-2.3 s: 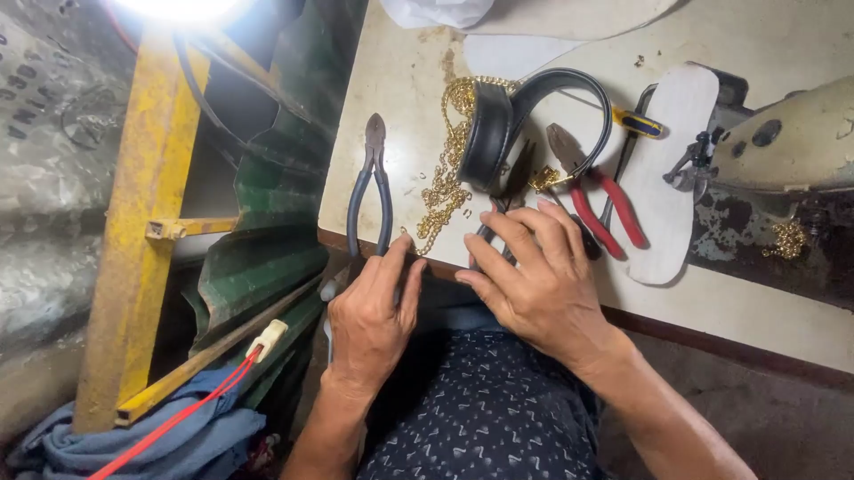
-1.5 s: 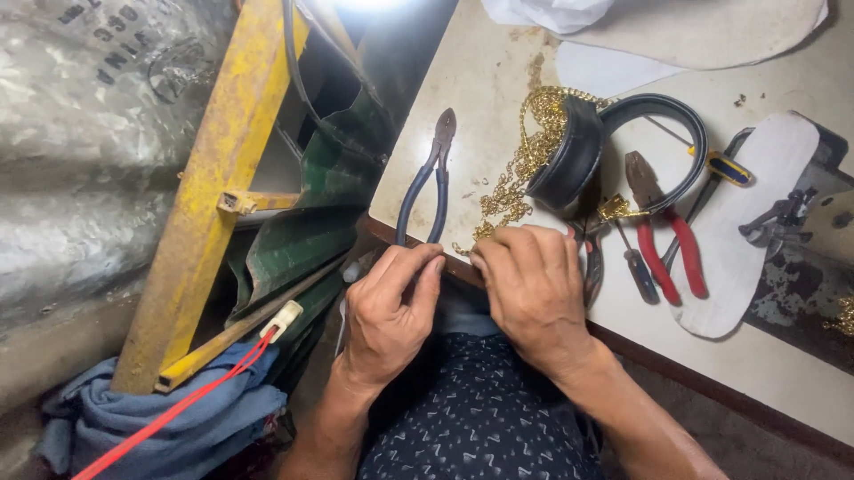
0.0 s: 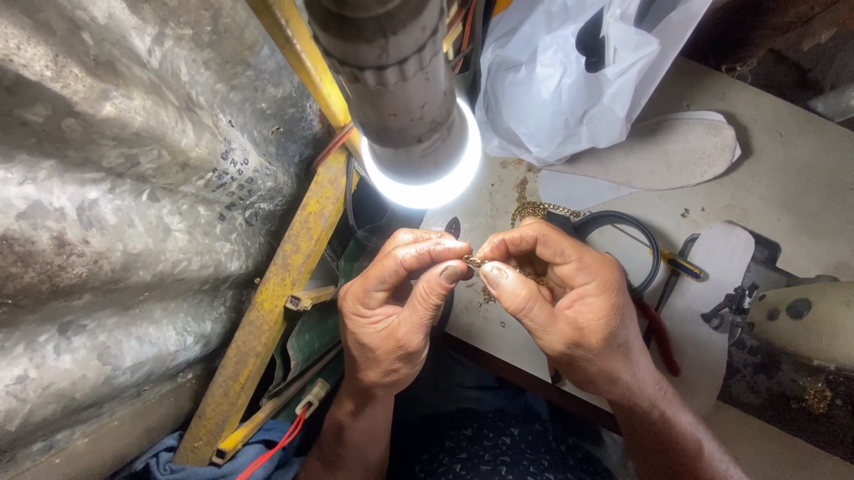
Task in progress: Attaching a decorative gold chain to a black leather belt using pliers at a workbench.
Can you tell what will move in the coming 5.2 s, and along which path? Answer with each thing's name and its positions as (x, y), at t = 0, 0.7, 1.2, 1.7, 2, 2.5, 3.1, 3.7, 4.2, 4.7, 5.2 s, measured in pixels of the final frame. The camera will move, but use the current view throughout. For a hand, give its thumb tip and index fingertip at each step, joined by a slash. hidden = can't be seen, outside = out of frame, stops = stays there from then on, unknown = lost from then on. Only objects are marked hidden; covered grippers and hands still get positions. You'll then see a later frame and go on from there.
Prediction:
gold chain: (514, 260) (501, 246) (507, 254) (491, 255) (487, 255) (485, 252) (486, 252) (484, 252) (501, 253) (511, 256) (504, 259)
left hand: (458, 266)/(463, 251) (455, 249)/(462, 232) (458, 254)/(456, 235) (459, 262)/(462, 241) (457, 262)/(460, 236) (453, 258)/(457, 244) (461, 259)/(465, 237) (458, 254)/(456, 240) (455, 249)/(466, 259) (462, 257)/(462, 241) (454, 259)/(449, 236)
right hand: (490, 270)/(484, 267) (482, 254)/(479, 245) (476, 260)/(471, 253) (498, 264)/(479, 255) (494, 263)/(475, 251) (494, 255)/(476, 253) (498, 253)/(481, 254) (494, 253)/(485, 245) (483, 260)/(484, 232) (485, 256)/(486, 241) (521, 248)/(515, 242)

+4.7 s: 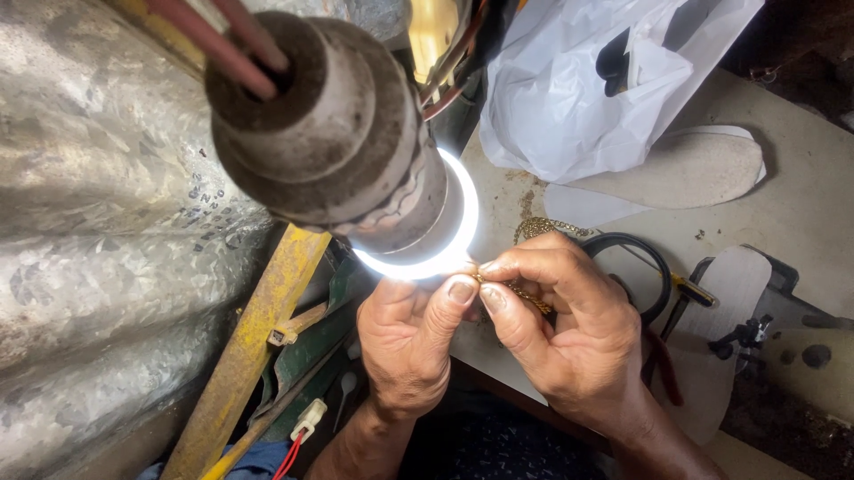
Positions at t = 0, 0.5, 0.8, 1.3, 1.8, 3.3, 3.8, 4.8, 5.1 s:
gold chain: (518, 285) (511, 290) (527, 291) (536, 305) (532, 308) (566, 330) (550, 320) (521, 304) (517, 306)
blue-handled cutting pliers: hidden hidden (445, 274) (444, 336) (462, 345) (442, 285) stops
rusty needle-nose pliers: (561, 394) (561, 394) (561, 394) (561, 394) (561, 394) (542, 395) (429, 391) (429, 366) (424, 367)
left hand: (464, 285)/(465, 264) (455, 287)/(452, 260) (469, 318)/(422, 282) (415, 356)/(455, 355) (474, 374)/(455, 360) (520, 417)/(540, 393) (442, 421)/(403, 444) (420, 400)/(401, 416) (421, 397)/(398, 420)
right hand: (490, 290)/(491, 275) (530, 283)/(523, 276) (552, 285)/(547, 274) (549, 298)/(545, 283) (537, 310)/(535, 291) (573, 288)/(569, 291) (551, 315)/(542, 306) (507, 326)/(504, 314) (504, 326)/(498, 313)

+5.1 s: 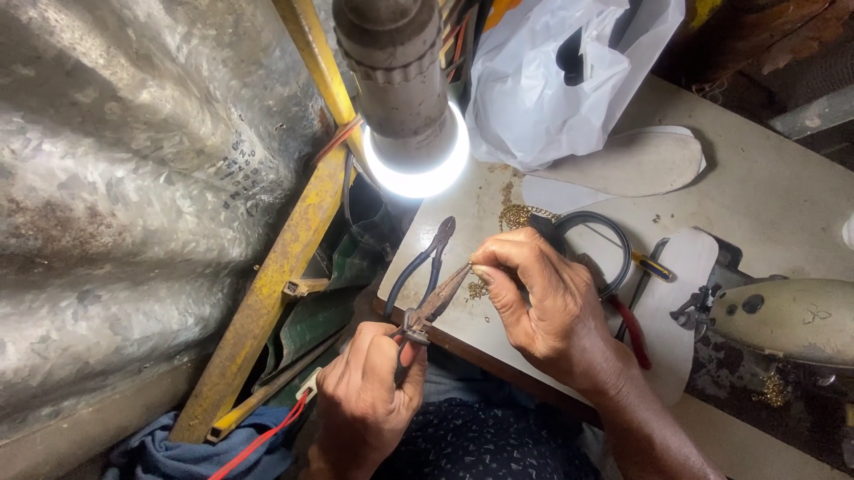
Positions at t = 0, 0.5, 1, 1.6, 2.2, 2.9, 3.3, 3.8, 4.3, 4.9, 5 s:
gold chain: (496, 253) (494, 259) (505, 259) (516, 241) (511, 256) (499, 257) (487, 261) (482, 263) (478, 266) stops
blue-handled cutting pliers: (430, 259) (430, 259) (430, 259) (445, 250) (479, 331) (526, 275) (532, 266) (534, 256) (531, 258) stops
rusty needle-nose pliers: (418, 317) (419, 321) (410, 295) (407, 288) (404, 298) (407, 303) (397, 302) (396, 306) stops
left hand: (416, 340)/(396, 365) (424, 336)/(403, 360) (414, 314)/(393, 334) (409, 300)/(390, 326) (410, 309)/(384, 337) (408, 317)/(385, 348) (396, 318)/(372, 352) (397, 325)/(372, 357) (398, 328)/(369, 360) (391, 329)/(361, 367) (392, 332)/(364, 366)
right hand: (486, 270)/(481, 260) (481, 280)/(483, 257) (418, 296)/(434, 287) (458, 285)/(464, 270) (475, 346)/(473, 332) (524, 294)/(539, 285) (538, 275)/(570, 287) (576, 238)/(592, 287) (572, 243)/(590, 291) (573, 248)/(598, 299) (568, 249)/(592, 299)

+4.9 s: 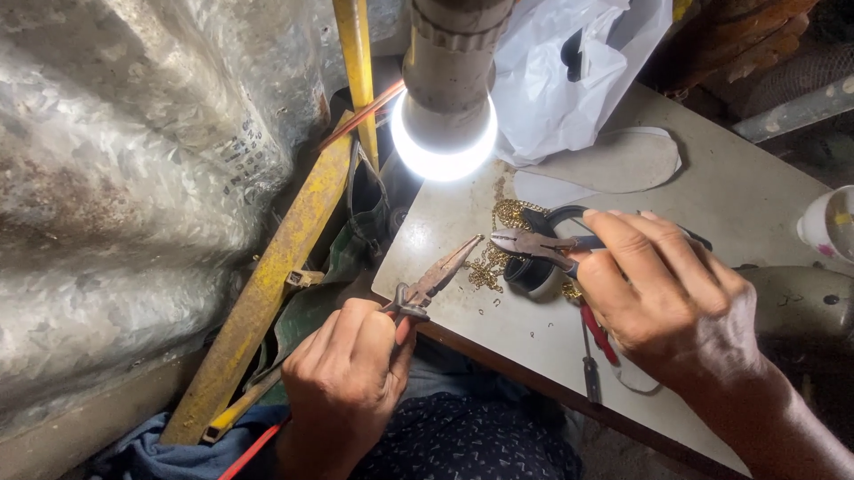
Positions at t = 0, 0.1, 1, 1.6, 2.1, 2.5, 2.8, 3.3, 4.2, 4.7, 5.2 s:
gold chain: (494, 256) (495, 257) (491, 258) (493, 254) (491, 255) (489, 257) (489, 257) (496, 249) (508, 244) stops
blue-handled cutting pliers: (555, 249) (552, 251) (552, 253) (554, 259) (534, 270) (536, 264) (537, 265) (517, 265) (530, 304) (540, 305) (545, 314)
rusty needle-nose pliers: (416, 296) (418, 297) (421, 300) (420, 301) (416, 298) (418, 291) (422, 292) (434, 282) (426, 300) (431, 304) (429, 307)
left hand: (410, 319)/(377, 359) (411, 322)/(381, 357) (414, 322)/(382, 357) (409, 327)/(377, 360) (408, 319)/(379, 359) (407, 311)/(388, 338) (410, 315)/(384, 351) (423, 302)/(408, 342) (421, 316)/(399, 342) (420, 329)/(392, 347) (421, 337)/(388, 351)
right hand: (589, 236)/(610, 285) (586, 237)/(606, 286) (580, 242)/(607, 286) (584, 244)/(607, 292) (573, 277)/(582, 319) (582, 258)/(581, 319) (575, 249)/(581, 310) (560, 262)/(553, 316) (526, 312)/(531, 341) (536, 328)/(545, 348) (552, 329)/(551, 356)

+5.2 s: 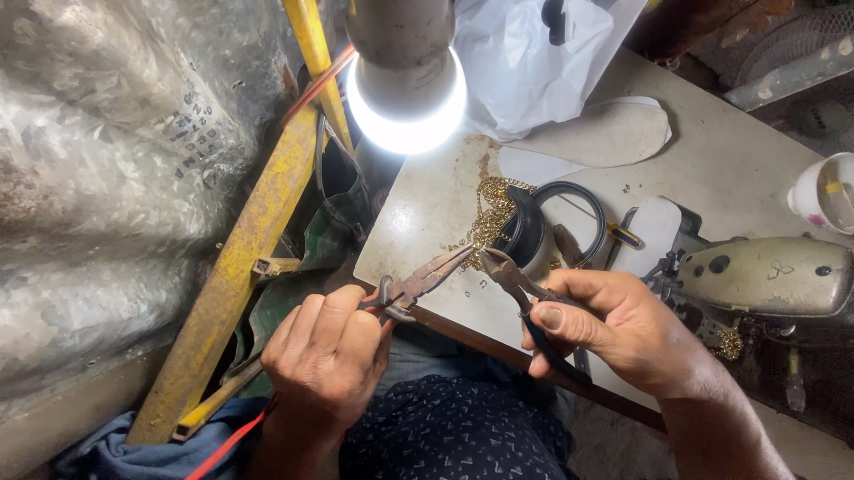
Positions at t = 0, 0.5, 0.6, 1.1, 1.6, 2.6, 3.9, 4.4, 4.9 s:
blue-handled cutting pliers: (526, 296) (529, 302) (531, 305) (515, 301) (498, 303) (550, 329) (551, 291) (543, 286) (528, 284)
rusty needle-nose pliers: (403, 293) (407, 298) (408, 299) (408, 296) (412, 295) (419, 326) (407, 284) stops
left hand: (394, 325)/(362, 340) (393, 323)/(359, 349) (395, 322)/(359, 352) (395, 322)/(366, 347) (400, 315)/(380, 344) (398, 338)/(383, 315) (382, 297)/(380, 283) (399, 295)/(377, 283) (400, 301)/(372, 290)
right hand: (535, 311)/(535, 338) (538, 312)/(547, 343) (541, 313)/(539, 342) (498, 332)/(508, 347) (476, 324)/(477, 344) (536, 357)/(531, 337) (527, 315)/(522, 286) (538, 308)/(567, 313) (530, 301)/(532, 326)

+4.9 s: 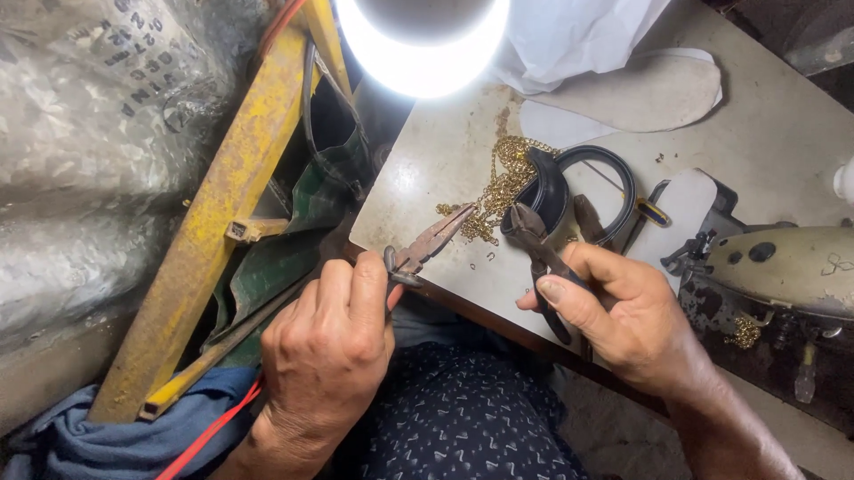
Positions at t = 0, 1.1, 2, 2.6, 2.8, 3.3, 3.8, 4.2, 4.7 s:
blue-handled cutting pliers: (544, 264) (554, 244) (552, 240) (550, 240) (550, 241) (554, 245) (546, 248) (535, 254) (525, 256)
left hand: (399, 274)/(367, 261) (406, 293)/(372, 270) (396, 290)/(362, 263) (392, 290)/(366, 262) (394, 291)/(364, 262) (405, 300)/(363, 254) (409, 294)/(367, 252) (411, 294)/(369, 252) (414, 286)/(379, 252)
right hand: (545, 284)/(544, 310) (569, 252)/(596, 274) (568, 251)/(598, 269) (564, 259)/(595, 266) (565, 258)/(595, 271) (549, 265)/(598, 267) (545, 266)/(589, 286) (532, 267)/(575, 298) (510, 268)/(547, 300)

